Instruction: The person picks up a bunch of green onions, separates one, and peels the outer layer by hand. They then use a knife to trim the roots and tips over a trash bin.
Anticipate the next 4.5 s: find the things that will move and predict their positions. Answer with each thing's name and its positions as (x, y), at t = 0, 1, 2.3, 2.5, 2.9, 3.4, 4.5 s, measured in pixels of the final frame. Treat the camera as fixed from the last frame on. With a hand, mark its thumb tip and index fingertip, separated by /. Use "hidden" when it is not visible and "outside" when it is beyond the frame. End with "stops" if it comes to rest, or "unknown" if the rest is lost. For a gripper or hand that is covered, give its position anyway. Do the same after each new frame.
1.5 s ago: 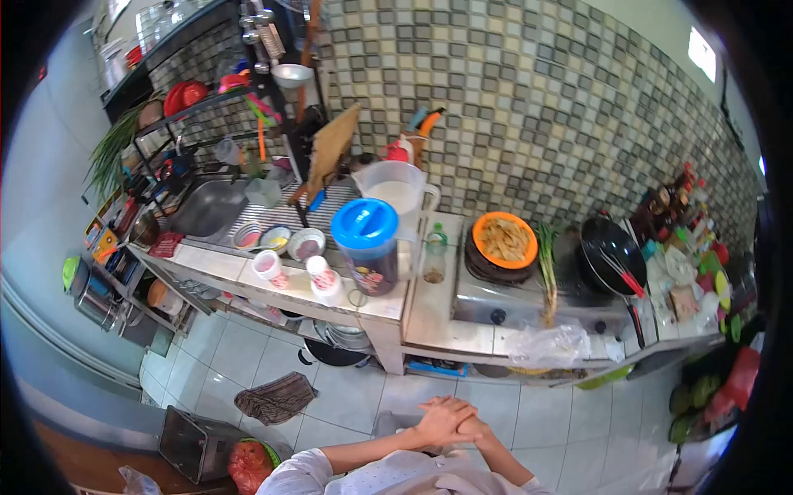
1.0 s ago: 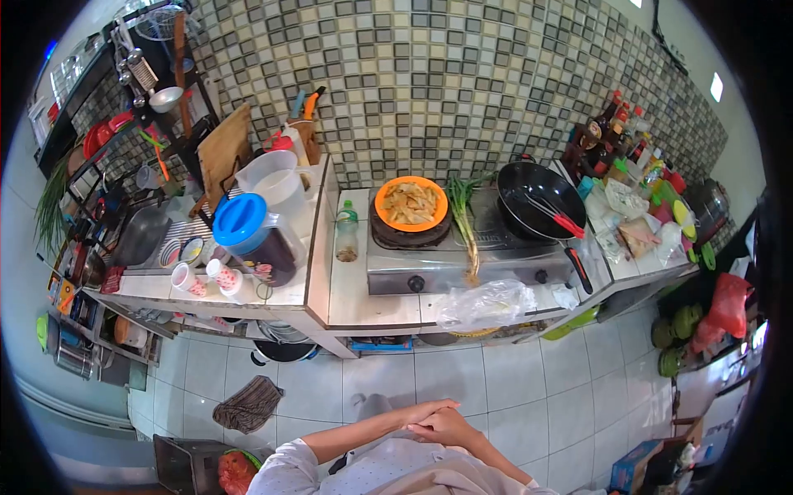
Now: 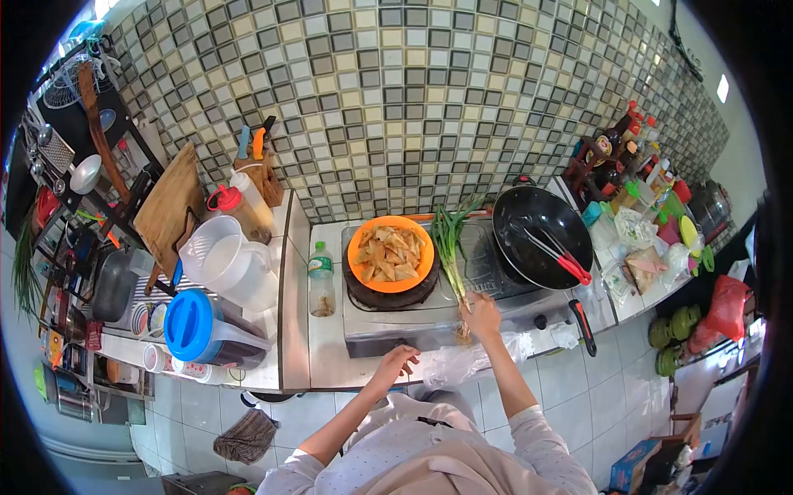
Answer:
single green onion: hidden hidden hidden hidden hidden (418, 261) (393, 285)
left hand: (411, 351)/(418, 355) (441, 319)/(446, 322) (465, 328)/(472, 310) (464, 326)/(466, 315) (464, 326)/(469, 312) (459, 324)/(463, 313) (453, 328)/(464, 317)
right hand: (465, 305)/(470, 295) (469, 302)/(471, 297) (479, 300)/(478, 292) (479, 301)/(480, 293) (479, 305)/(480, 295) (465, 317)/(466, 303) (445, 327)/(443, 311)

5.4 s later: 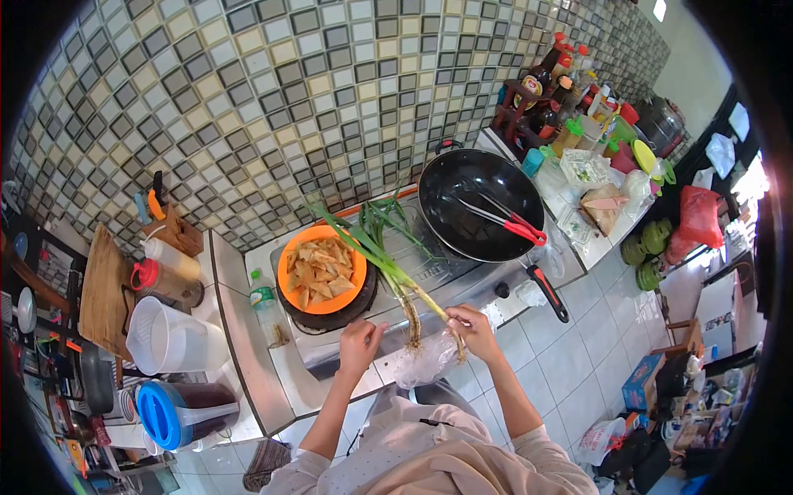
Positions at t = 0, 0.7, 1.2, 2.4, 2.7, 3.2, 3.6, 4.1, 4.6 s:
single green onion: (396, 272) (437, 306) (439, 401) (471, 375) (487, 384) (421, 424) outside outside outside
pink kitchen knife: (605, 203) (605, 203) (605, 203) (605, 203) (600, 204) (633, 237) (457, 349) (240, 493) outside
left hand: (381, 333)/(376, 329) (426, 307)/(427, 295) (443, 415)/(424, 414) (483, 394)/(482, 389) (500, 396)/(496, 392) (436, 440)/(436, 434) outside outside outside
right hand: (450, 321)/(444, 315) (491, 317)/(483, 312) (475, 334)/(469, 322) (631, 210)/(628, 194) (622, 205)/(616, 197) (640, 269)/(644, 266) (471, 404)/(472, 409) outside outside

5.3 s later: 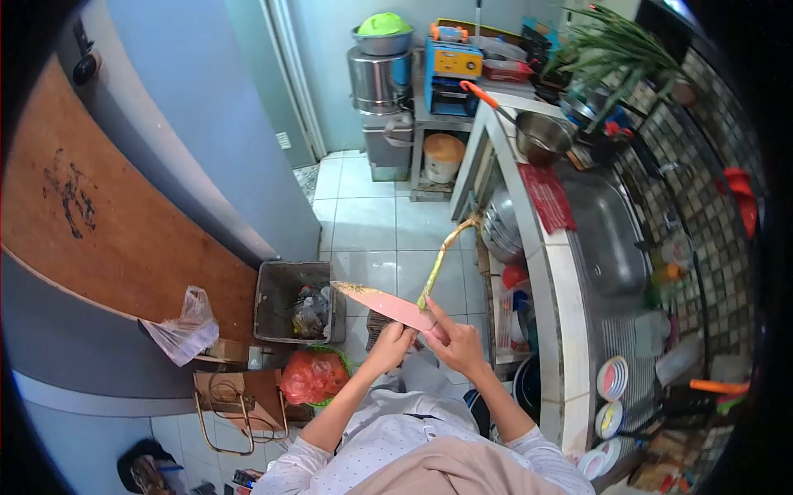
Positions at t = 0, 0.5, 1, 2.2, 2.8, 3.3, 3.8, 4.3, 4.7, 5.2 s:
single green onion: (430, 285) (369, 250) (331, 265) (233, 303) (236, 305) (256, 282) (267, 276) (260, 272) (265, 281) (242, 299)
pink kitchen knife: (392, 307) (343, 282) (306, 290) (274, 232) (247, 262) (245, 307) (249, 303) (246, 291) (258, 253) (256, 243)
left hand: (415, 325)/(414, 332) (365, 285)/(368, 282) (327, 296)/(332, 296) (231, 323)/(245, 324) (234, 317)/(247, 315) (257, 310)/(261, 311) (265, 307)/(266, 306) (257, 295)/(256, 293) (262, 300)/(264, 296) (241, 315)/(248, 313)
right hand: (427, 336)/(430, 299) (382, 293)/(372, 256) (338, 301)/(329, 268) (285, 245)/(286, 237) (259, 271)/(259, 258) (264, 303)/(254, 286) (270, 296)/(258, 279) (267, 286)/(256, 269) (276, 259)/(271, 245) (268, 250)/(270, 245)

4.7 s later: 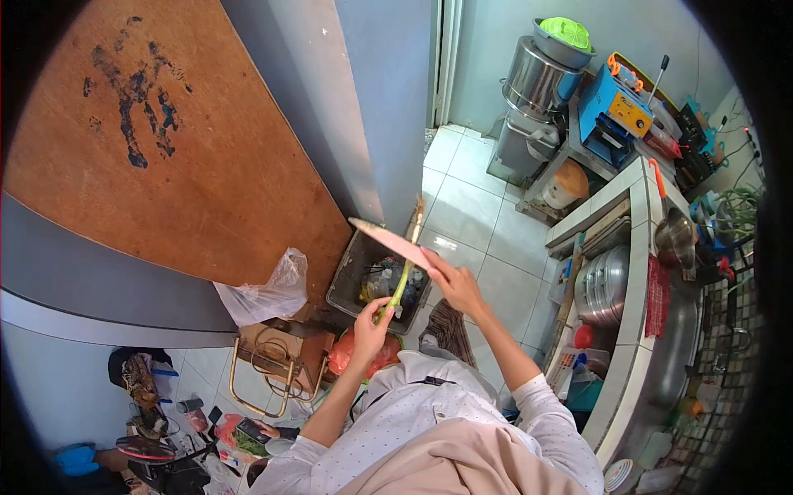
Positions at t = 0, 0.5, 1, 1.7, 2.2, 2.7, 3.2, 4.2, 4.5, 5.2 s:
single green onion: (400, 285) (362, 293) (356, 289) (372, 280) (372, 297) (377, 284) (374, 279) (371, 285) (357, 284) (361, 292)
pink kitchen knife: (396, 244) (391, 225) (340, 303) (346, 290) (354, 283) (352, 291) (352, 294) (410, 219) (385, 242) (349, 273)
left hand: (391, 308)/(392, 300) (356, 314)/(363, 311) (348, 307)/(363, 314) (359, 302)/(371, 313) (361, 304)/(372, 319) (361, 303)/(372, 319) (359, 297)/(371, 314) (359, 300)/(368, 317) (349, 296)/(361, 307) (352, 295)/(356, 308)
right hand: (432, 272)/(427, 249) (417, 251)/(416, 240) (380, 316)/(377, 281) (386, 309)/(378, 278) (393, 308)/(386, 276) (394, 313)/(387, 281) (399, 310)/(399, 269) (434, 261)/(432, 238) (420, 272)/(420, 259) (389, 302)/(395, 262)

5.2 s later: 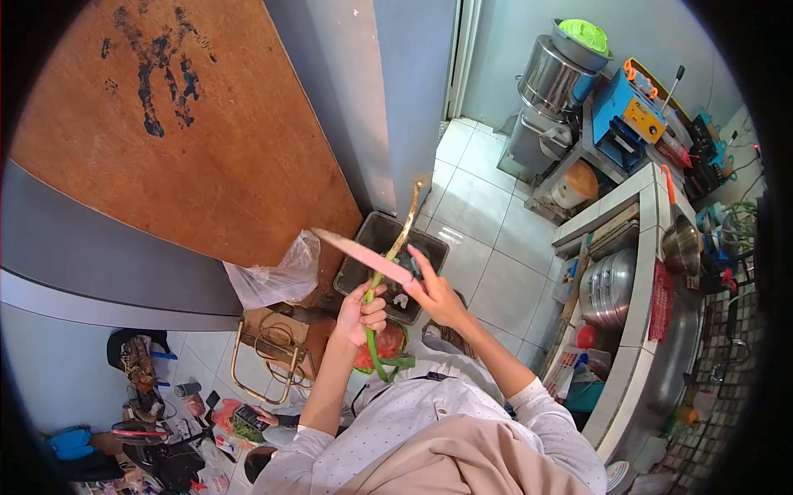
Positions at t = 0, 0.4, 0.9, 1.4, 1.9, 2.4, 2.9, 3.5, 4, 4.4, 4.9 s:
single green onion: (378, 277) (377, 271) (386, 271) (378, 273) (386, 269) (388, 275) (392, 284) (401, 281) (393, 285) (388, 283) (379, 279)
pink kitchen knife: (367, 257) (349, 291) (364, 266) (370, 256) (360, 276) (360, 288) (389, 248) (372, 294) (402, 234) (435, 200) (377, 245)
left hand: (368, 280)/(372, 293) (364, 273)/(375, 289) (375, 279)/(380, 271) (369, 283)/(382, 272) (369, 288)/(391, 278) (371, 290)/(371, 310) (379, 293)/(386, 299) (385, 295)/(392, 308) (382, 295)/(394, 288) (376, 296)/(400, 283) (369, 294)/(385, 280)
right hand: (406, 288)/(413, 249) (397, 309)/(400, 265) (403, 292)/(407, 254) (411, 287)/(417, 252) (402, 300)/(398, 266) (406, 306)/(397, 274) (430, 280)/(425, 252) (418, 307)/(404, 280) (439, 273)/(433, 250) (455, 245)/(451, 225) (411, 278)/(413, 247)

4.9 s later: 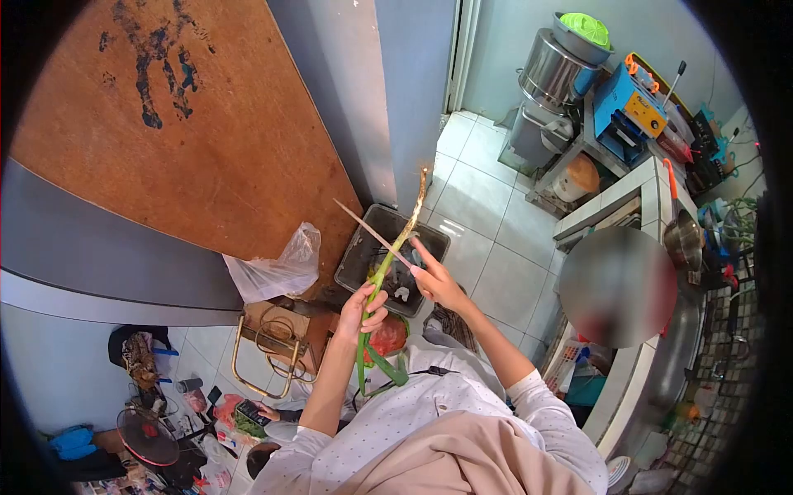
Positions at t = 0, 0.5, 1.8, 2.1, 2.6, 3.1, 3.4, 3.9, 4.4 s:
pink kitchen knife: (378, 236) (379, 220) (356, 269) (364, 257) (375, 244) (369, 259) (365, 269) (375, 250) (363, 281)
left hand: (370, 286)/(386, 272) (372, 280)/(391, 272) (361, 277)/(367, 289) (366, 278)/(372, 294) (375, 279)/(380, 298) (377, 281)/(387, 297) (372, 281)/(383, 282) stops
right hand: (413, 270)/(415, 239) (412, 260)/(406, 239) (398, 280)/(401, 239) (404, 276)/(404, 238) (409, 274)/(410, 237) (413, 276)/(418, 235) (406, 287)/(411, 245) (413, 279)/(421, 240) (406, 300)/(409, 257)

